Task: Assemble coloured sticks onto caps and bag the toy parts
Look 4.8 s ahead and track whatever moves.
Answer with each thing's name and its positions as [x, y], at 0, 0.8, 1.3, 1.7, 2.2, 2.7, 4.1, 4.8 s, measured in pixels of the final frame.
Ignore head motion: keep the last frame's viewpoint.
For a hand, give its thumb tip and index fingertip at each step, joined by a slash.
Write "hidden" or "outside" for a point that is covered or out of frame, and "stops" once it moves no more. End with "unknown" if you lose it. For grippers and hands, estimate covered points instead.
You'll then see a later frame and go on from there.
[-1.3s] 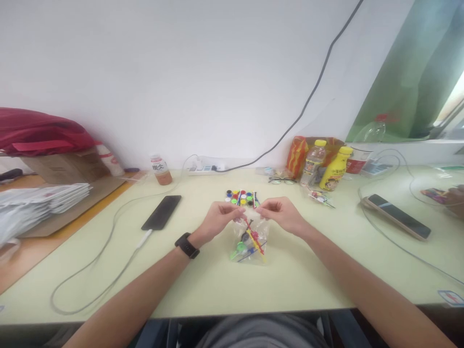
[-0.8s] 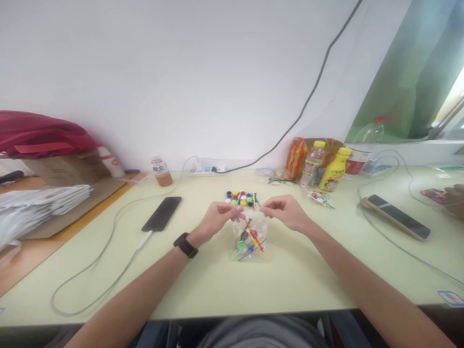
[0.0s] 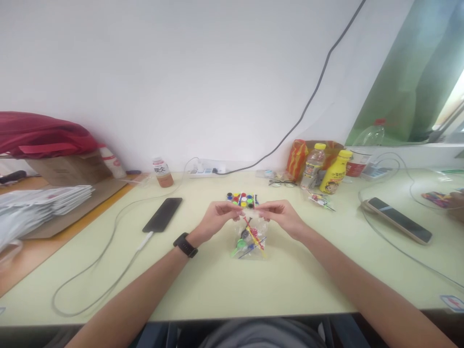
clear plastic bag of toy parts: [249, 236] [249, 231] [250, 231] [249, 229] [249, 228] [249, 225] [253, 234] [248, 238]
left hand: [242, 213]/[244, 211] [238, 210]/[241, 210] [240, 212]/[241, 210] [237, 210]/[239, 207] [240, 211]/[239, 211] [238, 210]/[240, 210] [245, 216]/[241, 220] [245, 219]/[243, 222]
right hand: [259, 214]/[255, 210] [261, 211]/[255, 208] [259, 211]/[257, 209] [262, 209]/[256, 208] [260, 209]/[258, 209] [263, 210]/[260, 212] [258, 215]/[261, 221] [257, 219]/[264, 226]

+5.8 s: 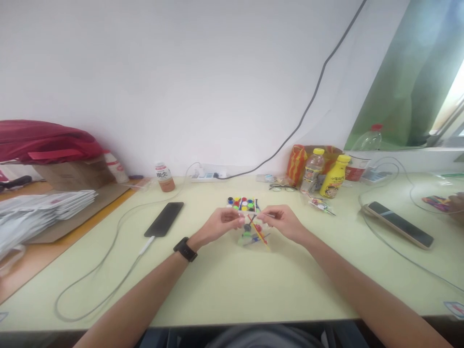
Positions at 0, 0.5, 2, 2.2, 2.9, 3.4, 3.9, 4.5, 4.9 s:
clear plastic bag of toy parts: [253, 231] [257, 230] [256, 245] [256, 247] hidden hidden [325, 215] [329, 214] [328, 217]
left hand: [245, 223]/[246, 222] [247, 226]/[243, 223] [249, 227]/[242, 231] [250, 227]/[244, 232] [248, 231]/[242, 237] stops
right hand: [258, 217]/[257, 222] [261, 215]/[260, 219] [256, 226]/[255, 229] [255, 227]/[254, 230] [290, 197]/[289, 203] [288, 221]/[283, 222] [302, 221]/[300, 218] [297, 210]/[301, 211] [296, 211]/[299, 202]

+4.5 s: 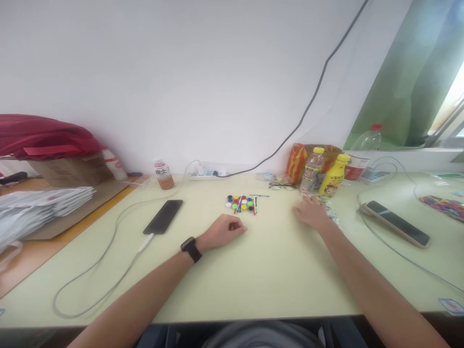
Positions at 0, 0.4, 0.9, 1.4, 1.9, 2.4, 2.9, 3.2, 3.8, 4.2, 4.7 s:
blue stick: [262, 195] [262, 195] [262, 195] [262, 195] [267, 200] [263, 196] [263, 197] [261, 198] [258, 198] [258, 195] [272, 195]
blue cap: [250, 199] [250, 199] [250, 199] [250, 199] [250, 199] [250, 199] [250, 199] [250, 199] [248, 197] [249, 193] [265, 195]
right hand: [296, 209]/[300, 210] [295, 209]/[298, 201] [290, 208]/[292, 196] [272, 209]/[267, 199] [272, 204]/[271, 205] [272, 198]/[269, 198] [268, 199]/[264, 200] [267, 201]/[263, 202] [265, 205]/[257, 205] [263, 204]/[260, 207] [277, 198]/[278, 203]

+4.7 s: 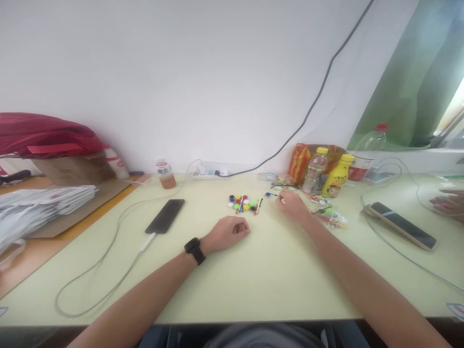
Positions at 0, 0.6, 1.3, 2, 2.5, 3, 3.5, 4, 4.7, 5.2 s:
blue stick: [275, 195] [273, 220] [257, 226] [253, 222] [258, 230] [250, 233] [255, 233] stops
blue cap: [268, 195] [265, 228] [263, 231] [263, 231] [259, 232] [252, 235] stops
left hand: [248, 232]/[247, 234] [250, 234]/[248, 234] [251, 233]/[249, 231] [253, 230]/[249, 224] [254, 231]/[255, 233] [251, 234]/[253, 235] [252, 238]/[255, 238] [253, 245]/[254, 241] [243, 215]/[249, 209] [240, 213]/[242, 213]
right hand: [280, 199]/[281, 204] [278, 211]/[286, 209] [264, 226]/[266, 229] [262, 228]/[259, 226] [265, 232]/[266, 234] [258, 237]/[258, 240] [266, 237]/[263, 241] [266, 238]/[262, 242] [269, 209]/[281, 236] [271, 216]/[271, 217]

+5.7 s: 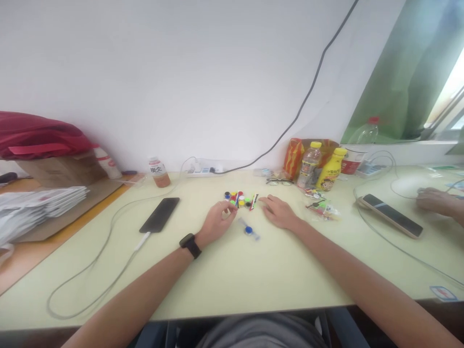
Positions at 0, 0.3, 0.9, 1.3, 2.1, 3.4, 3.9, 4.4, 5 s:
black stick: [255, 200] [255, 200] [264, 200] [268, 206] [271, 198] [250, 220] [251, 221] [261, 220] [257, 206]
right hand: [265, 209]/[259, 201] [265, 209]/[256, 202] [267, 209]/[262, 202] [272, 205]/[271, 207] [272, 200]/[269, 202] [257, 219]/[251, 221] [258, 220]/[252, 224] [264, 221]/[261, 226] [267, 208]/[257, 209]

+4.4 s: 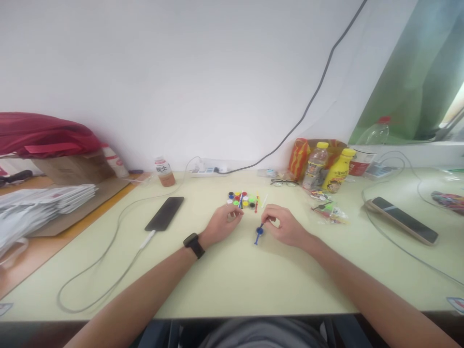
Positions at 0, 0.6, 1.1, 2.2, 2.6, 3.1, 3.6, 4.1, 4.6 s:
black stick: [267, 221] [262, 207] [259, 203] [259, 205] [262, 212] [258, 223] [253, 221] [252, 225] [252, 230]
black cap: [252, 205] [252, 205] [252, 204] [252, 205] [253, 216] [257, 230] [257, 230] [257, 230] [254, 233]
left hand: [241, 216]/[243, 217] [241, 216]/[243, 217] [241, 216]/[244, 218] [241, 216]/[244, 218] [242, 216]/[244, 219] [247, 217]/[250, 221] [248, 223]/[250, 226] [247, 227]/[248, 229] [247, 234]/[250, 234]
right hand: [269, 223]/[266, 227] [272, 209]/[262, 209] [267, 210]/[258, 207] [273, 214]/[259, 211] [276, 213]/[266, 214] [271, 218]/[262, 221] [259, 223]/[258, 222] [256, 228]/[257, 227] [259, 235]/[260, 237]

